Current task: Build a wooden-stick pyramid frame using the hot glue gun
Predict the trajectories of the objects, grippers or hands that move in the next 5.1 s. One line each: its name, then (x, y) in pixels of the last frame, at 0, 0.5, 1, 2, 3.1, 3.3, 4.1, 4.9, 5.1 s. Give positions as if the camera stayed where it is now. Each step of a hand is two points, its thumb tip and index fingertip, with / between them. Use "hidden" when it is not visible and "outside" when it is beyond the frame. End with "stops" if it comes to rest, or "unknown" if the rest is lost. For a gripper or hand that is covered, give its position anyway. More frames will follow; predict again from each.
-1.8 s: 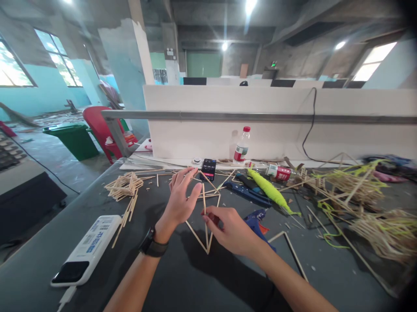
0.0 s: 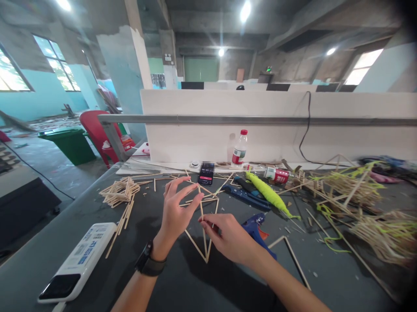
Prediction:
blue hot glue gun: (255, 225) (255, 225) (255, 225) (255, 225) (255, 225) (255, 227) (261, 230) (291, 174) (289, 173)
right hand: (206, 223)/(209, 237) (206, 224)/(211, 238) (207, 225)/(212, 236) (207, 226)/(210, 237) (236, 216)/(242, 229) (256, 230)/(266, 232) (276, 246)/(286, 224) (303, 196)/(302, 195) (298, 183)/(299, 195)

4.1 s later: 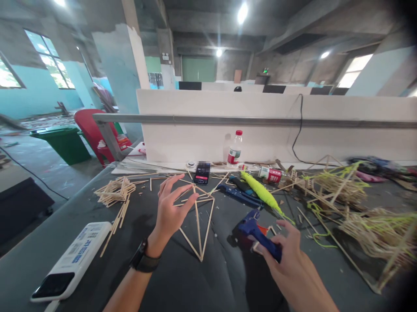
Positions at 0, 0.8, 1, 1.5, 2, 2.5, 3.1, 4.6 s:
blue hot glue gun: (253, 227) (278, 174) (277, 172) (256, 171) (240, 170) (239, 167) (231, 170) hidden
left hand: (194, 194)/(193, 187) (194, 197)/(193, 188) (195, 199)/(192, 189) stops
right hand: (266, 242)/(275, 221) (289, 193)/(288, 193) (284, 182)/(285, 193) unknown

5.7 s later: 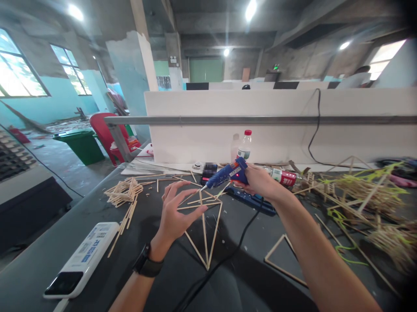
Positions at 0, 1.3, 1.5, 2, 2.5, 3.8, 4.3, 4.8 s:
blue hot glue gun: (231, 174) (231, 174) (231, 174) (248, 165) (241, 169) (239, 152) (238, 171) (247, 174)
right hand: (234, 166)/(235, 175) (235, 167)/(234, 180) (237, 163)/(235, 182) (250, 161)/(257, 175) (244, 160)/(247, 174) (243, 163)/(245, 173) (242, 185)/(245, 186) (243, 184)/(258, 192)

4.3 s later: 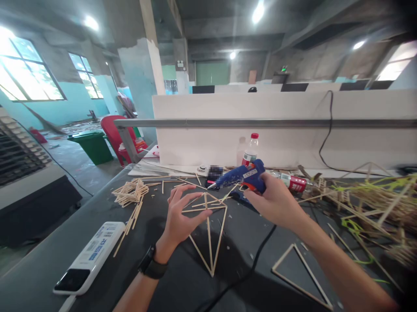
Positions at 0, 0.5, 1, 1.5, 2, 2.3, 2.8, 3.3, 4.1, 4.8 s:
blue hot glue gun: (245, 175) (255, 179) (257, 176) (251, 176) (250, 177) (248, 180) (251, 173) (234, 188) (234, 191) (235, 191)
right hand: (249, 190)/(252, 191) (250, 190)/(266, 198) (249, 186)/(266, 195) (252, 187)/(264, 197) (249, 188)/(261, 197) (245, 189)/(260, 199) (239, 187)/(252, 196) (221, 196)/(223, 204) (218, 199)/(218, 205) (220, 200)/(220, 206)

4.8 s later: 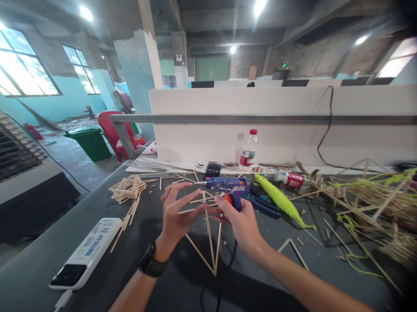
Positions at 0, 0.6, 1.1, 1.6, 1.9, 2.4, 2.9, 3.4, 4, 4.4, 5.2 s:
blue hot glue gun: (231, 186) (233, 186) (247, 177) (249, 176) (244, 175) (241, 178) (241, 178) (241, 178) (239, 178) (240, 178) (245, 179)
right hand: (216, 195)/(216, 202) (217, 192)/(220, 200) (246, 192)/(258, 198) (244, 188)/(259, 196) (241, 185)/(256, 195) (242, 189)/(253, 197) (243, 192)/(254, 198) (246, 192)/(252, 198) (246, 193)/(249, 198) (246, 192)/(251, 198) (244, 191)/(257, 200)

